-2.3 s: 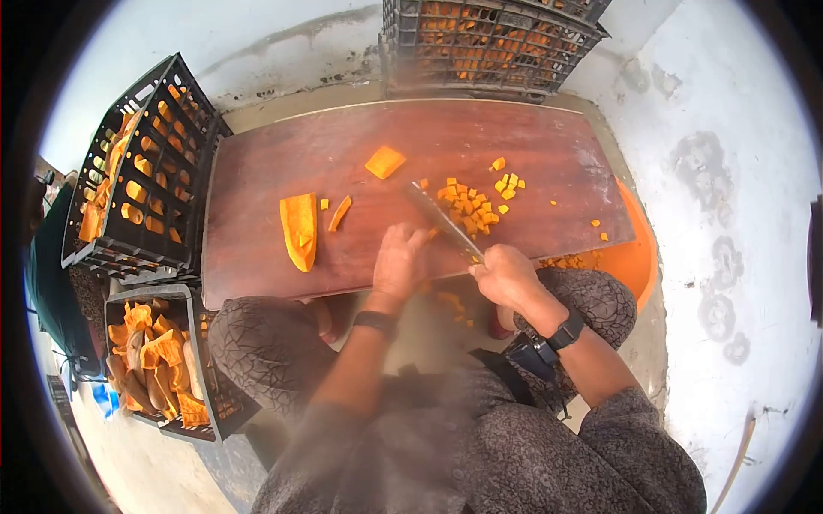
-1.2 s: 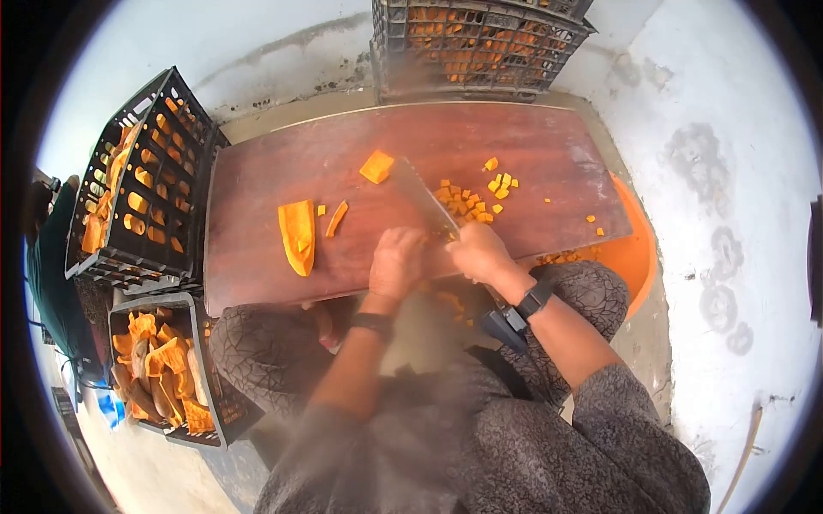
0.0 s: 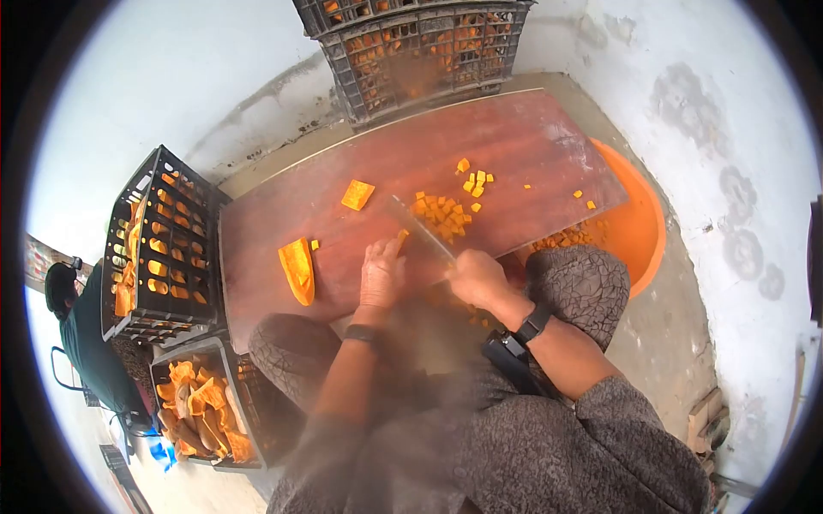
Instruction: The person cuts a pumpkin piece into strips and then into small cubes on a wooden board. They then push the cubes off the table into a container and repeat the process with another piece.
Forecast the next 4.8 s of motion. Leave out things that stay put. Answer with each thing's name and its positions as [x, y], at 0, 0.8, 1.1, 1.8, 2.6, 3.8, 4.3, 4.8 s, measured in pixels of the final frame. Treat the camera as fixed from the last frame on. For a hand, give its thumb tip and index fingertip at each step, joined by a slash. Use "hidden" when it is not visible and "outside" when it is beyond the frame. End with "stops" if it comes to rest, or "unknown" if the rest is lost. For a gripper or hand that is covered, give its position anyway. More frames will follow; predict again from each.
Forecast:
steel cleaver: [422, 230] [408, 241] [401, 243] [393, 233] [377, 236] [385, 242] [392, 227] [388, 249]
thin pumpkin strip: [400, 239] [402, 252] [400, 255] [398, 255] hidden hidden [394, 261] hidden
left hand: [399, 261]/[399, 239] [398, 265]/[401, 251] [397, 265]/[401, 252] [396, 266]/[398, 254] [397, 267]/[400, 260] [394, 261]/[393, 259] [398, 267]/[396, 256] [391, 267]/[388, 261]
right hand: [446, 274]/[459, 277] [441, 278]/[455, 275] [443, 280]/[450, 279] [432, 271]/[441, 270] [418, 267]/[426, 269] [433, 279]/[437, 283] [430, 268]/[436, 277] [429, 283]/[439, 282]

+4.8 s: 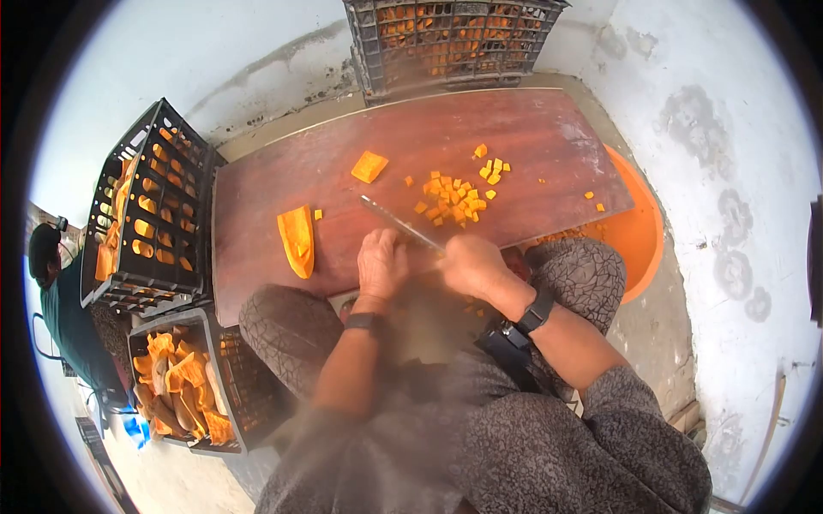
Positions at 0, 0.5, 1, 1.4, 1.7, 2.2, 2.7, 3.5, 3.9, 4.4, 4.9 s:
steel cleaver: [403, 225] [397, 219] [412, 206] [481, 182] [529, 200] [535, 203] [511, 198] [475, 191] [574, 215] [633, 253] [648, 236]
pile of pumpkin cubes: [453, 199] [453, 199] [453, 199] [453, 199] [458, 200] [464, 197] [467, 188] [467, 191] [568, 215] [614, 249] [574, 250]
left hand: [400, 245]/[399, 239] [401, 242]/[398, 239] [408, 241]/[404, 236] [445, 249]/[417, 204] [462, 237]/[428, 187] [474, 221]/[438, 172] [469, 198]/[437, 164] [474, 185]/[466, 172] [574, 201]/[572, 187] [621, 256]/[619, 237] [576, 249]/[574, 232]
right hand: [443, 264]/[452, 265] [446, 264]/[446, 270] [443, 257]/[451, 266] [481, 233]/[484, 245] [522, 226]/[518, 236] [535, 225]/[533, 231] [513, 220]/[512, 227] [473, 228]/[470, 242] [555, 251]/[546, 259] [628, 279]/[628, 278] [641, 259]/[634, 256]

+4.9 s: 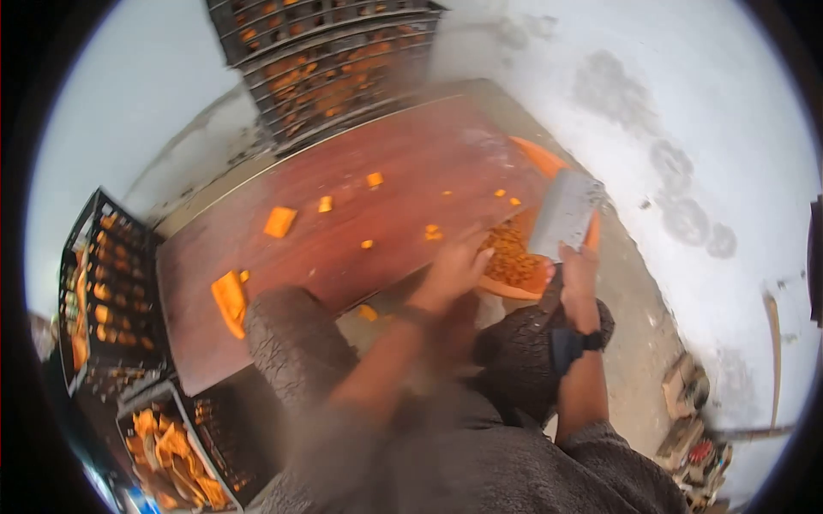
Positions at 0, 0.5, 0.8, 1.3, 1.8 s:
steel cleaver: [564, 216] [394, 238] [345, 247] [355, 230] [345, 242]
square pumpkin piece: [280, 222] [277, 220] [287, 219] [297, 233] [319, 262]
left hand: [487, 251]/[483, 234] [299, 225]/[286, 204] [287, 233]/[271, 212] [294, 241]/[281, 225] [327, 279]/[299, 263]
right hand: [562, 241]/[555, 240] [417, 268]/[417, 273] [375, 277]/[375, 282] [380, 261]/[389, 261] [376, 270]/[389, 263]

